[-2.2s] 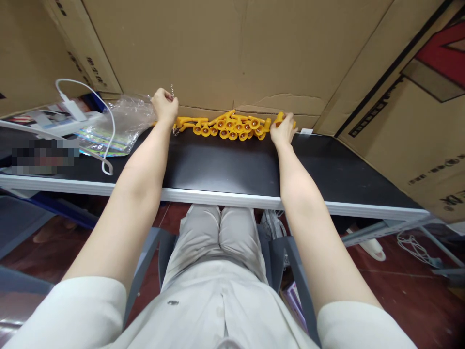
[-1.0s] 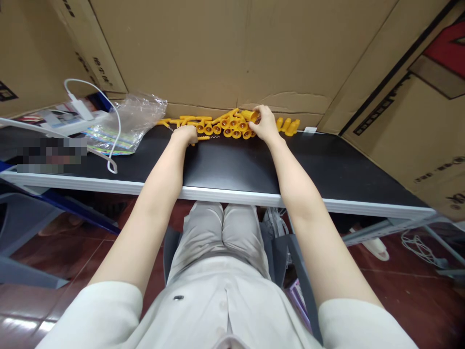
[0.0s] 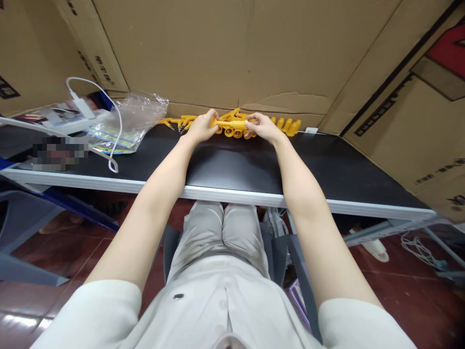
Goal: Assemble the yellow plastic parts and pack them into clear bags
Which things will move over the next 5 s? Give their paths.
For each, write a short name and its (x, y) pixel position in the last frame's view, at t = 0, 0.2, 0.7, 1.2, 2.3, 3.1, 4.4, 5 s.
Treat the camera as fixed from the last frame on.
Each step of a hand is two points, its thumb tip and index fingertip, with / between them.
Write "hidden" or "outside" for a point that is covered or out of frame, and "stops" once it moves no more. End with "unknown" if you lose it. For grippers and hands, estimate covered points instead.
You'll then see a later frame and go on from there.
yellow T-handle corkscrew: (217, 123) (218, 123) (219, 121) (218, 121) (219, 122) (219, 122) (250, 113) (253, 114)
yellow plastic corkscrew sleeve: (238, 125) (240, 124) (243, 121) (241, 122) (242, 122) (242, 122) (253, 117) (251, 119)
right hand: (239, 124)/(244, 122) (239, 116)/(248, 123) (245, 102)/(244, 124) (238, 119)/(244, 120) (242, 124)/(245, 123) (241, 110)/(246, 125) (247, 120)/(257, 105) (276, 128)/(275, 115)

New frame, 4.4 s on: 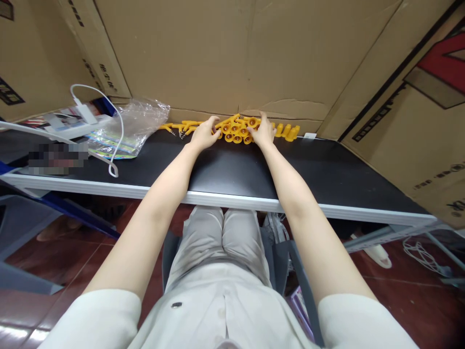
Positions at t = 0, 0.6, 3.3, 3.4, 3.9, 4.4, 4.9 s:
yellow T-handle corkscrew: hidden hidden (164, 124) (165, 125) (161, 106) (179, 109) (183, 129)
yellow plastic corkscrew sleeve: (279, 129) hidden (278, 133) (278, 134) (276, 139) stops
left hand: (217, 133)/(220, 121) (218, 134)/(221, 133) (165, 138)/(167, 135) (166, 137)/(167, 135) (160, 108)/(161, 106) (180, 110)/(180, 109) (191, 136)/(189, 133)
right hand: (246, 125)/(257, 111) (275, 133)/(274, 120) (281, 133)/(278, 132) (280, 131)/(278, 133) (270, 140)/(273, 142) unknown

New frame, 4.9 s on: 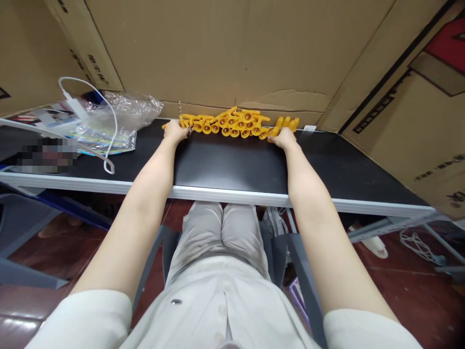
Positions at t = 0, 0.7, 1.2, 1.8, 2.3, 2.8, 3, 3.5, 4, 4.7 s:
yellow T-handle corkscrew: (179, 123) (208, 124) (212, 126) (214, 126) stops
yellow plastic corkscrew sleeve: (274, 133) (249, 126) (243, 128) (237, 127) stops
left hand: (188, 131)/(185, 127) (208, 128)/(210, 124) (213, 131)/(215, 125) (213, 130)/(215, 124) (215, 128)/(218, 124) (215, 128)/(216, 123) (217, 128)/(216, 122) stops
right hand: (268, 139)/(273, 135) (249, 132)/(247, 123) (238, 133)/(239, 126) (233, 133)/(239, 123) (240, 109)/(239, 125) (237, 128)/(239, 119) (236, 124)/(240, 121) (238, 108)/(242, 128) (236, 125)/(238, 119) (235, 117)/(239, 125)

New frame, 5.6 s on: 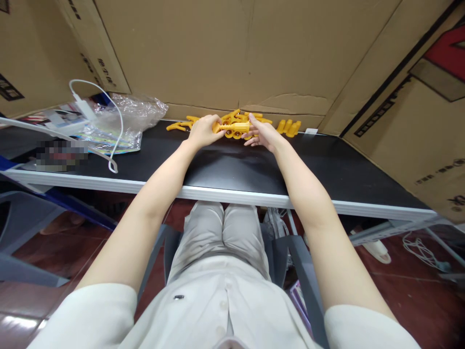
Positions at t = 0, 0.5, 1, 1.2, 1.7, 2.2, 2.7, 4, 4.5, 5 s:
yellow T-handle corkscrew: (219, 127) (219, 127) (226, 116) (241, 85) (243, 109) stops
yellow plastic corkscrew sleeve: (242, 127) (242, 127) (249, 115) (254, 97) (244, 117) (244, 118) (244, 118) (244, 118) (244, 118) hidden
yellow T-handle corkscrew: (176, 126) (176, 126) (176, 126) (176, 126) (176, 126) (174, 126) (167, 129) (166, 112) (190, 107) (213, 128)
yellow plastic corkscrew sleeve: (294, 128) (294, 128) (294, 128) (294, 128) (294, 128) (295, 127) (295, 128) (294, 128) (296, 113) (248, 127)
left hand: (223, 132)/(220, 125) (223, 132)/(221, 125) (222, 133)/(220, 109) (208, 132)/(207, 114) (192, 138)/(191, 126) (195, 138)/(190, 132) (195, 139)/(187, 131) (176, 120)/(170, 107) (198, 116)/(196, 110) (212, 133)/(215, 129)
right hand: (242, 112)/(243, 127) (240, 118)/(246, 124) (244, 104)/(252, 109) (242, 99)/(246, 92) (241, 121)/(242, 111) (293, 130)/(291, 121) (287, 141)/(293, 127) (285, 133)/(286, 131) (292, 116)/(295, 108) (249, 134)/(249, 121)

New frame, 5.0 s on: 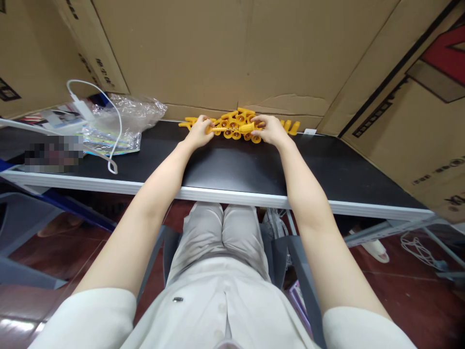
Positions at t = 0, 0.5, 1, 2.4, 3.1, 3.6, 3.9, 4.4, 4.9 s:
yellow T-handle corkscrew: (212, 129) (214, 129) (216, 128) (218, 124) (219, 125) (217, 124) (217, 124) (217, 123) (235, 90)
yellow plastic corkscrew sleeve: (247, 128) (248, 127) (240, 127) (244, 125) (243, 126) (240, 123) (240, 123) (241, 121) (241, 100)
left hand: (211, 134)/(214, 130) (212, 133)/(214, 130) (216, 133)/(219, 127) (217, 130)/(221, 122) (218, 131)/(221, 122) (220, 131)/(220, 121) (220, 131)/(220, 121) (223, 130)/(221, 114) (200, 136)/(203, 126)
right hand: (248, 135)/(248, 121) (248, 134)/(249, 122) (239, 135)/(240, 123) (246, 109)/(244, 133) (249, 101)/(241, 129) (240, 120)/(241, 113) (239, 122)/(242, 118) (239, 115)/(245, 116) (238, 106)/(233, 95)

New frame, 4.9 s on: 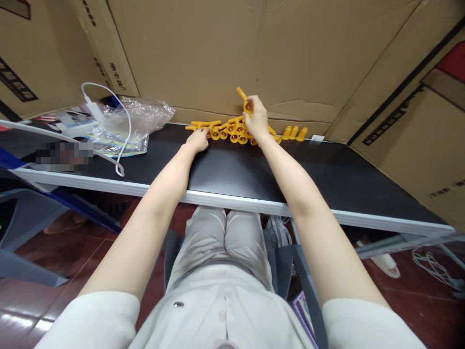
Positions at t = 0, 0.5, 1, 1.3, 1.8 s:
yellow T-handle corkscrew: (243, 96) (244, 114) stops
yellow plastic corkscrew sleeve: (248, 106) (241, 121) stops
left hand: (206, 139)/(208, 129) (202, 144)/(202, 134) (196, 139)/(197, 133) (199, 140)/(195, 138) (187, 128)/(188, 127)
right hand: (245, 112)/(241, 100) (236, 127)/(236, 124) (288, 113)/(284, 112) (297, 140)/(296, 133) (295, 141)/(295, 134)

